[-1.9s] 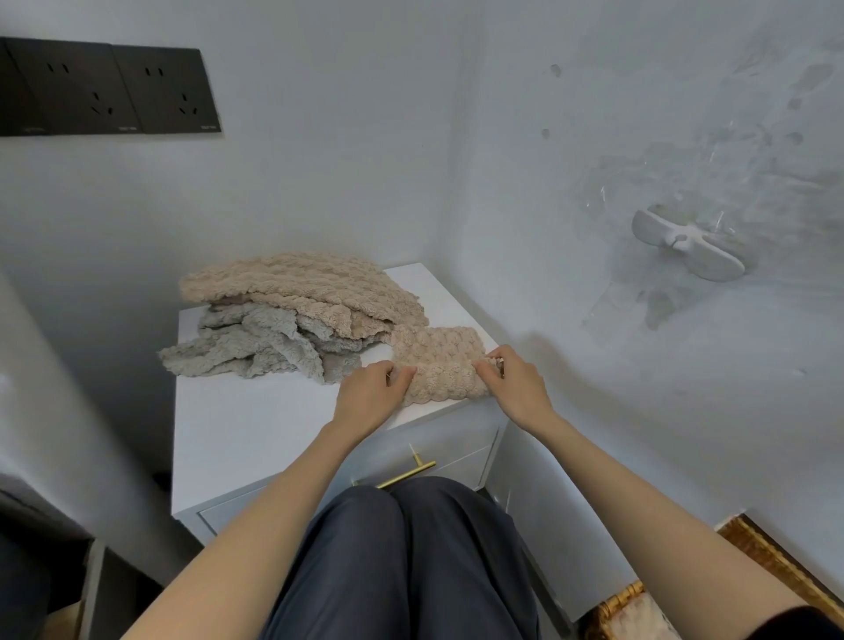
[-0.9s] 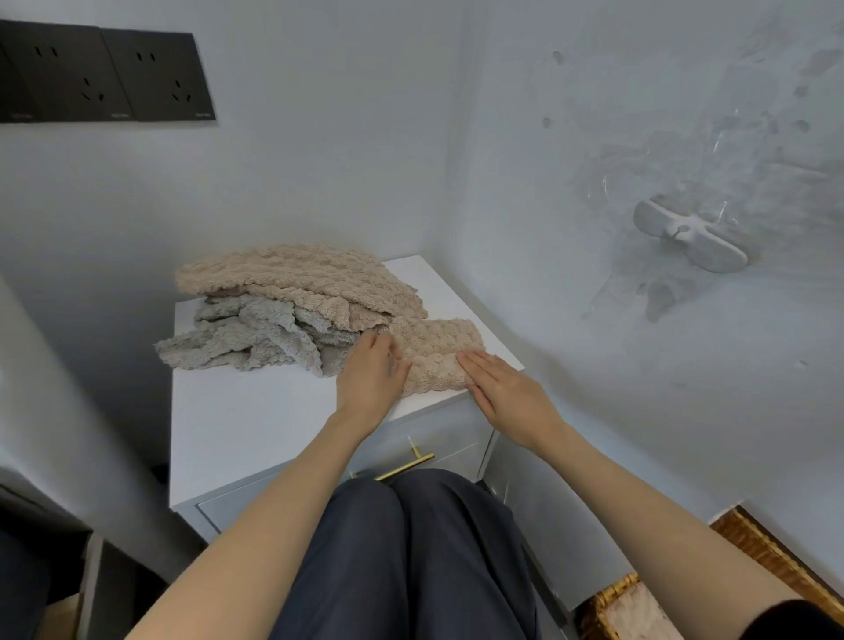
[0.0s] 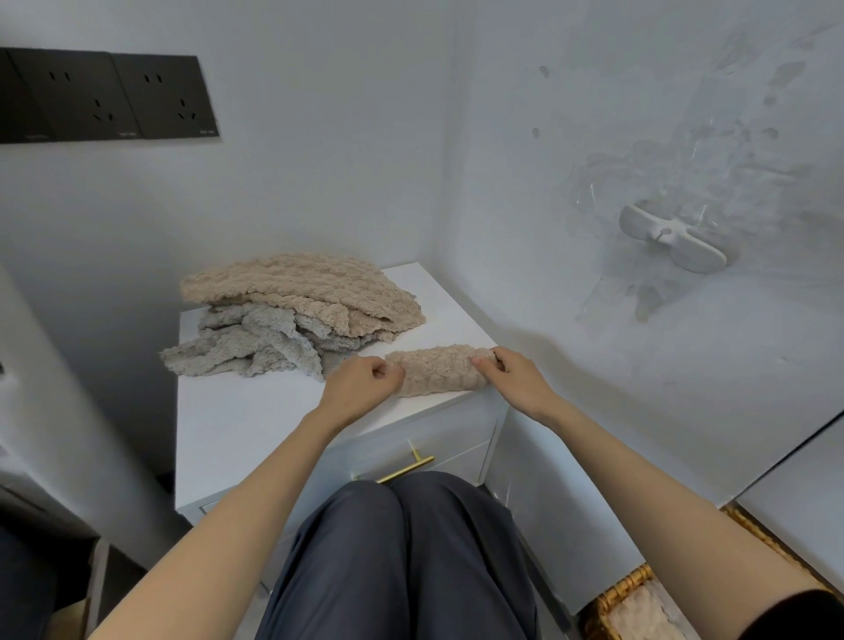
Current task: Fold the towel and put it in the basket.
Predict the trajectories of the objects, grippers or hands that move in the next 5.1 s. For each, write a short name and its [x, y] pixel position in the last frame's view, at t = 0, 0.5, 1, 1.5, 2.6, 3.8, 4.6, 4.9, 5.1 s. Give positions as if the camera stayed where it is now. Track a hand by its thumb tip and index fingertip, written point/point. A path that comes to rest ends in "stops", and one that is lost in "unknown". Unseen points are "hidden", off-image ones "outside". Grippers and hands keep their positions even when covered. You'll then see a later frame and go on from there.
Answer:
beige textured towel: [438, 369] [432, 373] [463, 361] [426, 375] [485, 432] outside [642, 607] [638, 612] [632, 610]
left hand: [402, 368]/[375, 386] [393, 364]/[376, 388] [394, 363]/[374, 381] [397, 363]/[375, 364] [463, 388]/[454, 394] [665, 594]/[667, 587] [600, 558]/[607, 548] stops
right hand: [474, 356]/[497, 376] [470, 344]/[481, 362] [412, 368]/[408, 352] [456, 367]/[446, 346] [501, 403]/[507, 410] outside [647, 615]/[667, 622] [646, 626]/[670, 623] [629, 621]/[648, 583]

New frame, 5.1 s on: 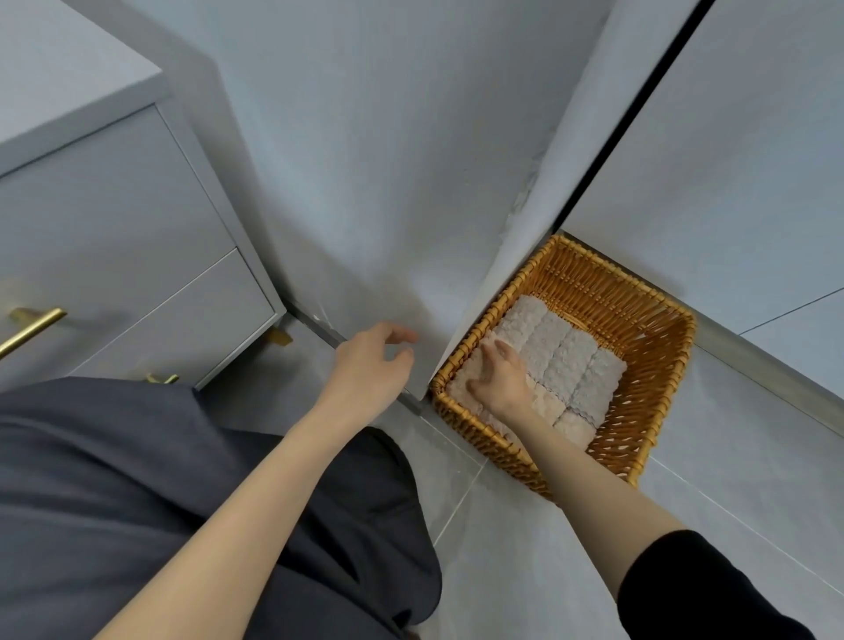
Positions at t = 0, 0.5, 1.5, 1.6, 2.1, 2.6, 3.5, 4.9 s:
beige textured towel: [475, 371] [469, 373] [477, 431] [477, 431] [477, 431] hidden hidden hidden
left hand: [406, 343]/[419, 329] [401, 342]/[416, 327] [278, 272]/[297, 218] [201, 233]/[223, 172] unknown
right hand: [472, 382]/[487, 340] [473, 383]/[479, 351] [430, 315]/[406, 297] [382, 266]/[353, 246] outside unknown

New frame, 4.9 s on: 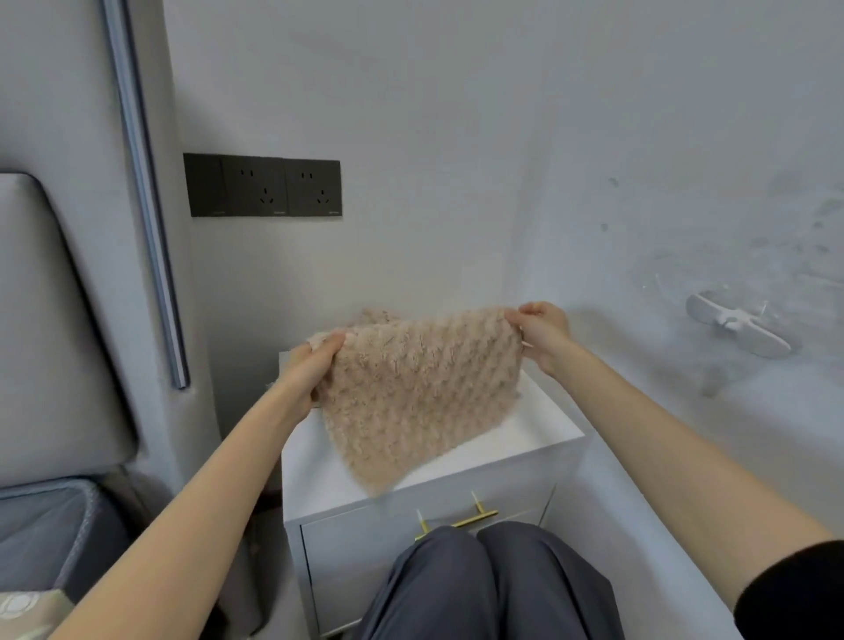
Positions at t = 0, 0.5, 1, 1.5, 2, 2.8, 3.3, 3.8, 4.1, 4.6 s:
beige textured towel: [419, 389] [411, 405] [425, 361] [444, 404] [437, 449] [436, 450] [433, 454] [443, 455] [430, 423] [405, 406]
left hand: [347, 330]/[346, 345] [354, 433]/[347, 419] [330, 326]/[325, 353] [346, 350]/[336, 375] [367, 428]/[350, 445] [350, 409]/[341, 418] [361, 420]/[340, 396] [403, 438]/[387, 416] [402, 452]/[370, 443] [390, 454]/[372, 463]
right hand: [506, 320]/[515, 314] [471, 430]/[490, 411] [514, 321]/[508, 331] [530, 344]/[528, 349] [507, 424]/[509, 416] [516, 422]/[519, 429] [512, 428]/[528, 434] [512, 418]/[527, 401] [470, 335]/[465, 317] [420, 429]/[411, 424]

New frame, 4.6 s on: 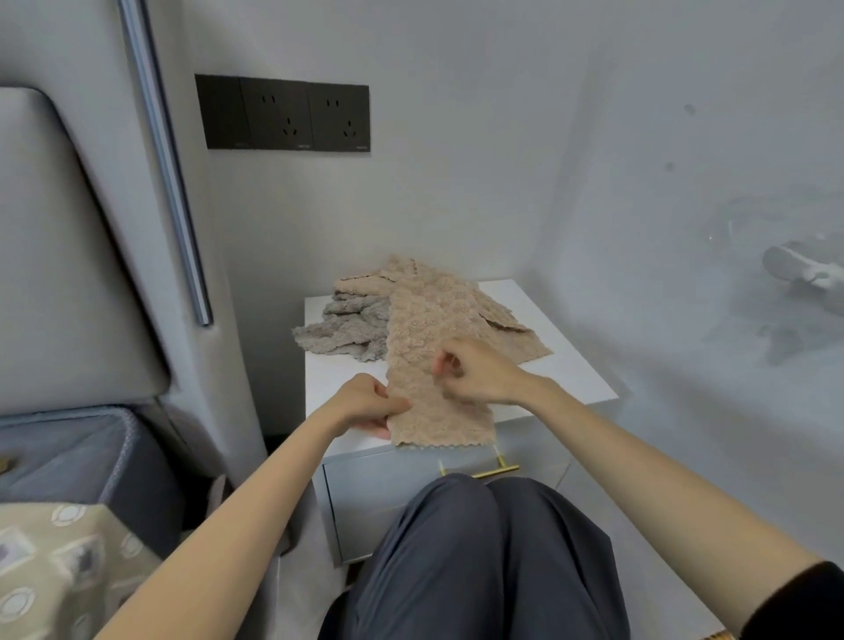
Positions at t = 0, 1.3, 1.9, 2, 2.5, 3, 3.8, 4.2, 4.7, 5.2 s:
left hand: [412, 404]/[394, 411] [401, 402]/[386, 432] [399, 393]/[387, 414] [399, 392]/[385, 413] [395, 410]/[408, 404] [392, 403]/[392, 402] [399, 384]/[380, 405] [397, 385]/[381, 407] [398, 387]/[403, 383] [400, 404]/[404, 381]
right hand: [445, 380]/[435, 375] [474, 405]/[481, 413] [442, 414]/[429, 403] [435, 432]/[418, 412] [470, 431]/[455, 405] [476, 407]/[468, 403] [475, 395]/[464, 377] [432, 431]/[418, 403] [466, 411]/[453, 384] [476, 411]/[462, 387]

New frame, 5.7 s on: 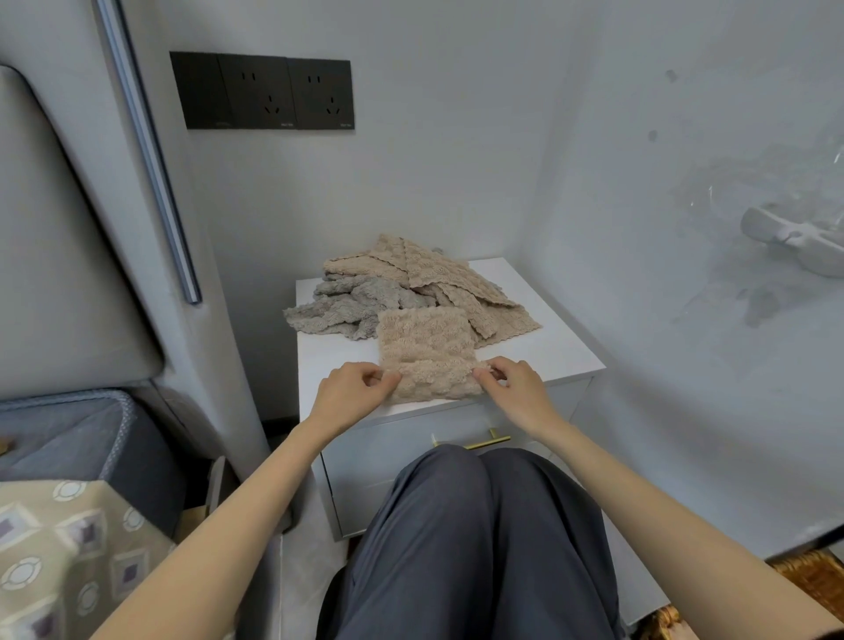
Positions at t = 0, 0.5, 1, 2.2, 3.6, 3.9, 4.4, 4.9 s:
beige textured towel: [429, 355] [424, 355] [423, 349] [426, 362] [416, 378] [421, 376] [453, 377] [642, 481]
left hand: [398, 370]/[381, 398] [394, 371]/[377, 391] [390, 375]/[373, 392] [383, 364]/[373, 382] [381, 359]/[359, 358] [387, 355]/[369, 364] [434, 341]/[413, 351] [599, 396]/[571, 399]
right hand: [473, 368]/[478, 382] [467, 358]/[469, 349] [441, 398]/[422, 370] [467, 362]/[470, 370] [451, 376]/[448, 354] [450, 377]/[449, 355] [486, 368]/[475, 358] [621, 439]/[619, 434]

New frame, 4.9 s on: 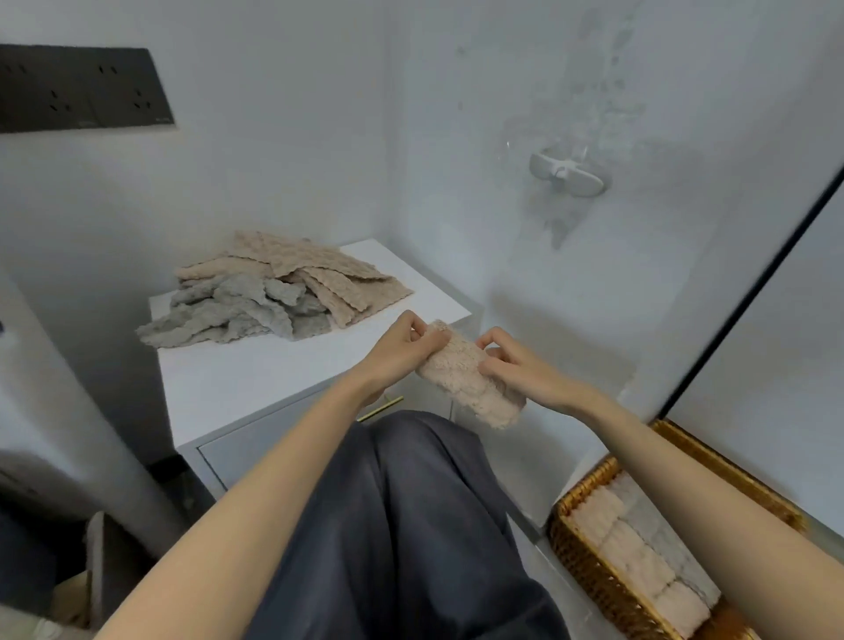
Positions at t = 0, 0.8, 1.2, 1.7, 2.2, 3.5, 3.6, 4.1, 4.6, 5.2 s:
beige textured towel: [468, 376] [657, 519] [651, 528] [622, 533] [621, 527] [599, 512] [599, 512] hidden hidden hidden
left hand: [449, 329]/[430, 339] [584, 450]/[582, 450] [562, 462]/[567, 460] [561, 464]/[564, 462] [562, 466]/[566, 465] [426, 329]/[438, 317] [388, 316]/[398, 302] [266, 359]/[270, 341] [257, 351]/[267, 343] [256, 349]/[265, 339]
right hand: [474, 361]/[474, 358] [663, 511]/[670, 525] [654, 540]/[649, 540] [618, 553]/[627, 557] [606, 555]/[616, 528] [497, 356]/[480, 347] [470, 336]/[453, 327] [356, 304]/[339, 291] [302, 269]/[293, 266] [308, 235]/[317, 223]

